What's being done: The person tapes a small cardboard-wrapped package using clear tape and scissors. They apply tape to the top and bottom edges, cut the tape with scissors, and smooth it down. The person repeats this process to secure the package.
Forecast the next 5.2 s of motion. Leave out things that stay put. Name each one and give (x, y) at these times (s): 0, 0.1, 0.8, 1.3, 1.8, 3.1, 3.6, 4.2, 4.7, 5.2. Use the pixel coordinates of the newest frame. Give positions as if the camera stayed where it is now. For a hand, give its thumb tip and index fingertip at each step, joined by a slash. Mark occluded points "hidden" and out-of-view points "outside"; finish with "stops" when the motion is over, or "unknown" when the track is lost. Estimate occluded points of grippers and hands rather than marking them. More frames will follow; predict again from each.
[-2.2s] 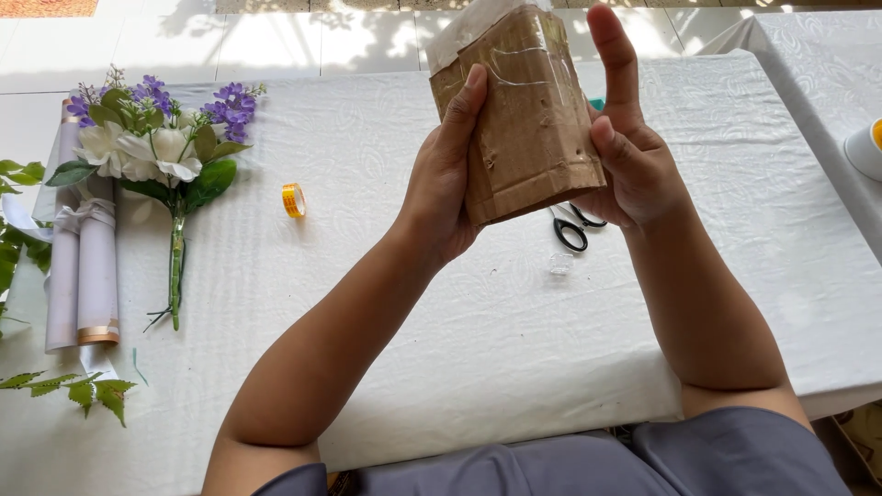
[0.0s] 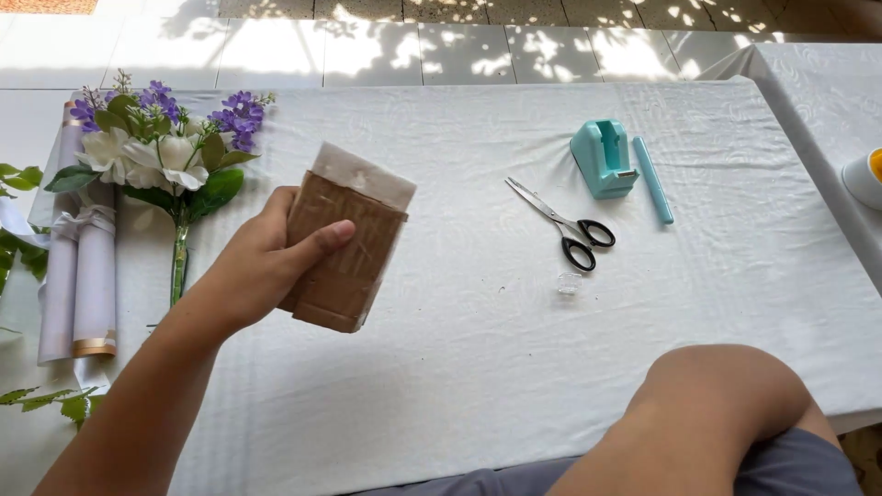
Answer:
cardboard-wrapped white foam block: (346, 238) (310, 254) (128, 227) (200, 256) (479, 348) (483, 318) (491, 321) (494, 324) (489, 310) (484, 311)
tape roll with yellow core: (302, 220) (302, 220) (302, 220) (416, 215) (629, 247) (536, 340) (530, 338) (537, 327) (545, 313) (543, 317)
left hand: (346, 225)/(330, 206) (320, 240)/(299, 227) (71, 220)/(92, 198) (153, 237)/(211, 230) (503, 347)/(501, 300) (500, 322)/(480, 224) (514, 321)/(502, 229) (514, 314)/(486, 288) (510, 360)/(503, 334) (505, 379)/(513, 332)
right hand: outside/(632, 489) outside/(578, 472) (320, 215)/(282, 199) (418, 208)/(406, 215) (641, 251)/(622, 225) (539, 334)/(525, 332) (534, 328)/(524, 336) (545, 316)/(535, 325) (555, 302)/(541, 311) (554, 307)/(541, 317)

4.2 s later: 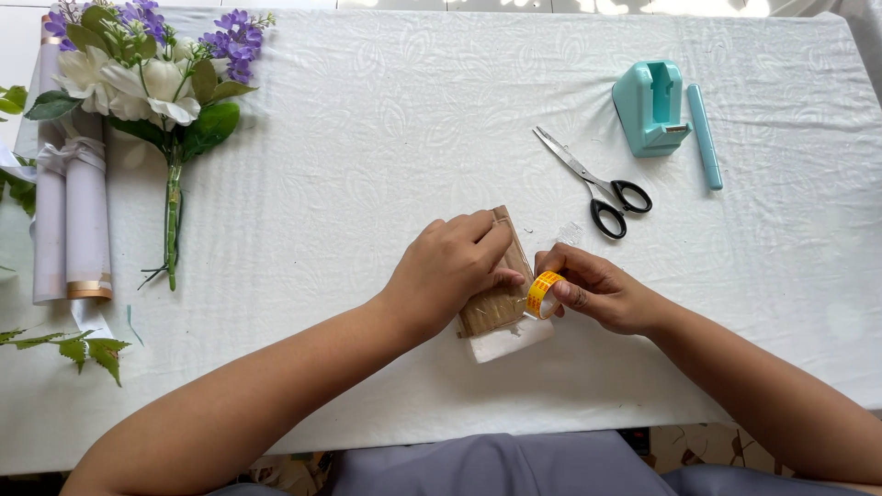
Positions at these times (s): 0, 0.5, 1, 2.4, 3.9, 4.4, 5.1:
cardboard-wrapped white foam block: (498, 288) (492, 274) (487, 274) (493, 281) (495, 255) stops
tape roll with yellow core: (544, 293) (555, 279) (553, 284) (574, 302) (562, 269) (564, 271) (566, 277)
left hand: (520, 278)/(492, 248) (510, 329)/(506, 300) (503, 347)/(517, 298) (493, 311)/(509, 326) (508, 284)/(512, 292) (512, 289)/(514, 292) (509, 285)/(513, 282)
right hand: (555, 283)/(543, 291) (568, 268)/(551, 277) (565, 275)/(550, 283) (577, 313)/(587, 303) (573, 264)/(522, 285) (577, 262)/(524, 286) (580, 267)/(524, 288)

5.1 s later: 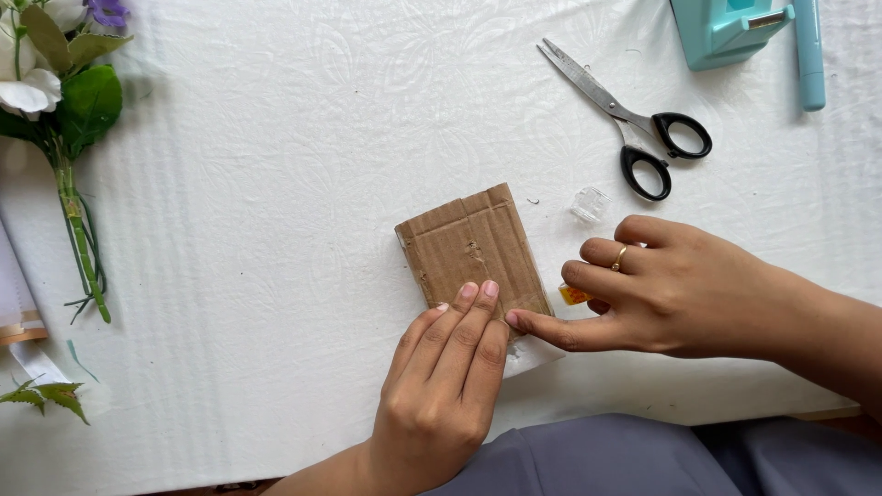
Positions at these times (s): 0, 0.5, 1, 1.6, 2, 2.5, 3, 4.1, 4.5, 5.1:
cardboard-wrapped white foam block: (477, 278) (478, 276) (480, 271) (488, 280) (486, 282) (489, 283) (492, 368) (497, 411) stops
tape roll with yellow core: (576, 292) (579, 294) (581, 299) (607, 300) (616, 294) (612, 292) (576, 315) (554, 307) (532, 330) (540, 321)
black-handled scissors: (630, 118) (630, 118) (630, 118) (630, 118) (630, 118) (630, 118) (630, 118) (719, 385) (682, 390) (637, 373)
left hand: (493, 325)/(501, 314) (469, 336)/(514, 324) (484, 358)/(511, 322) (492, 352)/(509, 327) (491, 354)/(508, 326) (491, 363)/(510, 327) (517, 436)/(517, 404) (588, 338)/(572, 293) (562, 368)/(557, 300) (572, 357)/(561, 278)
right hand: (598, 273)/(518, 313) (596, 284)/(520, 313) (603, 281)/(527, 312) (637, 275)/(573, 318) (627, 271)/(582, 310) (606, 290)/(566, 299) (641, 265)/(606, 248) (740, 440)/(709, 388) (712, 471)/(670, 395) (661, 444)/(631, 375)

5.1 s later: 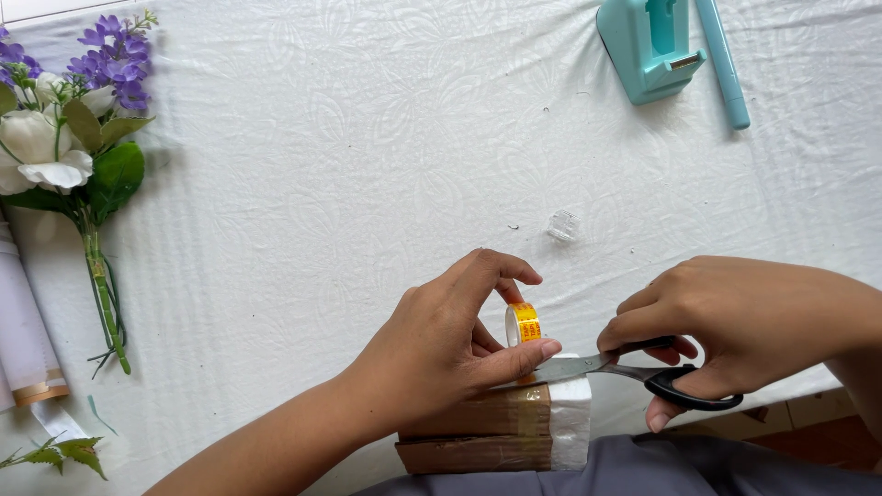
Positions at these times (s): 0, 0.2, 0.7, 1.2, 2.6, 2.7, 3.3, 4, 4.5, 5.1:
tape roll with yellow core: (522, 327) (523, 320) (516, 312) (517, 313) (513, 310) (523, 309) (531, 243) (528, 254) (589, 237) (576, 232)
black-handled scissors: (613, 365) (611, 358) (595, 349) (582, 350) (645, 179) (661, 181) stops
left hand: (552, 354)/(536, 287) (551, 347)/(535, 282) (544, 334)/(528, 281) (543, 336)/(527, 280) (524, 358)/(468, 318) (536, 352)/(481, 313) (564, 309)/(501, 263) (498, 251)/(500, 253) (588, 251)/(584, 214) (578, 247)/(573, 209)
right hand: (646, 432)/(614, 373) (643, 420)/(611, 368) (641, 398)/(604, 358) (621, 417)/(584, 356) (650, 208)/(651, 184) (635, 249)/(629, 213) (582, 236)/(581, 233) (665, 250)/(646, 262) (688, 228)/(678, 242) (661, 201)/(651, 210)

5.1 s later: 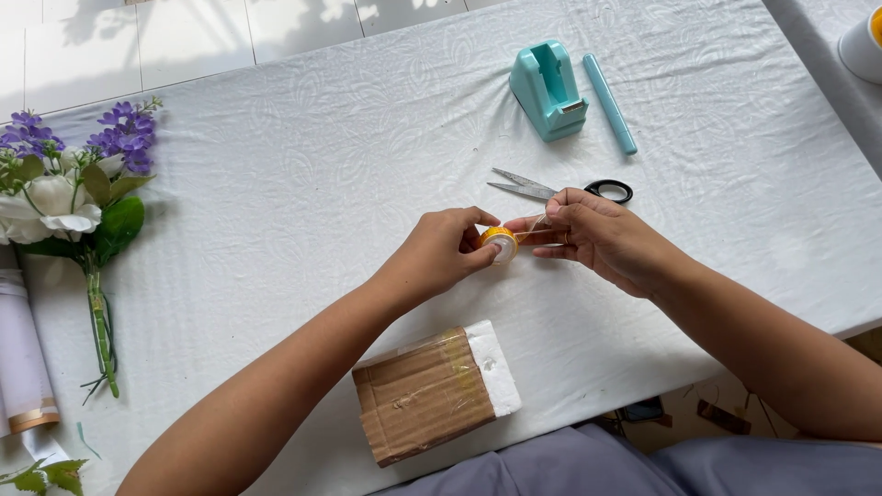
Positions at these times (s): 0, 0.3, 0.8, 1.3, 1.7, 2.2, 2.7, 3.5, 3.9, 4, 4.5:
tape roll with yellow core: (498, 245) (483, 245) (440, 257) (428, 258) (447, 256) (442, 259) (437, 266) (435, 261) stops
small clear plastic dispenser spool: (495, 245) (495, 245) (495, 245) (434, 260) (452, 259) (446, 262) (443, 269) stops
left hand: (497, 256)/(494, 228) (483, 252)/(477, 226) (452, 281)/(437, 238) (439, 284)/(420, 245) (456, 281)/(441, 246) (447, 288)/(442, 240) (435, 292)/(438, 244) (437, 284)/(436, 240) (440, 278)/(437, 239) (437, 277)/(435, 244) (426, 282)/(427, 245)
right hand: (553, 212)/(550, 221) (534, 205)/(531, 210) (493, 212)/(490, 221) (477, 221)/(477, 228) (476, 219)/(478, 225) (468, 226)/(470, 231) (465, 229)/(467, 235) (465, 237)/(467, 243) (471, 234)/(473, 243) (477, 234)/(480, 245) (504, 224)/(502, 238)

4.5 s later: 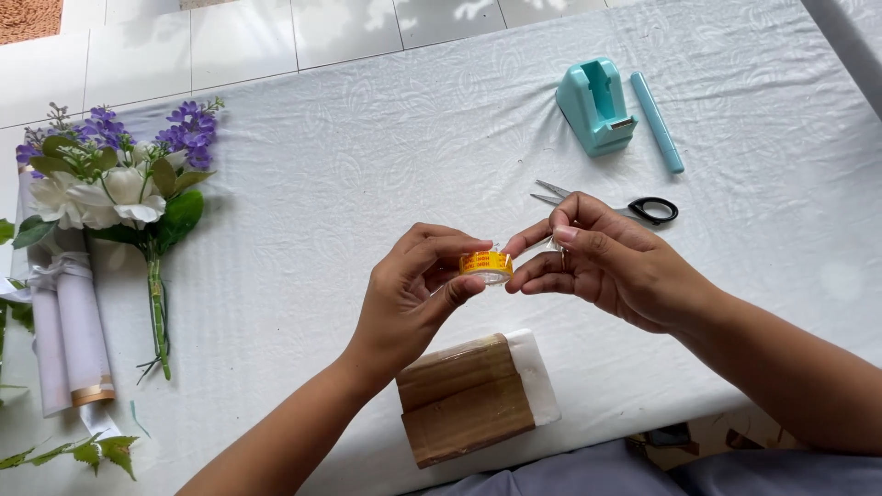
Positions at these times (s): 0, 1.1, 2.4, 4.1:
tape roll with yellow core: (487, 266) (488, 255) (602, 87) (614, 85)
left hand: (482, 284)/(484, 248) (497, 285)/(495, 240) (605, 103)/(620, 68) unknown
right hand: (562, 231)/(559, 245) (556, 228)/(558, 241) (640, 107)/(637, 121) (682, 183)/(691, 165)

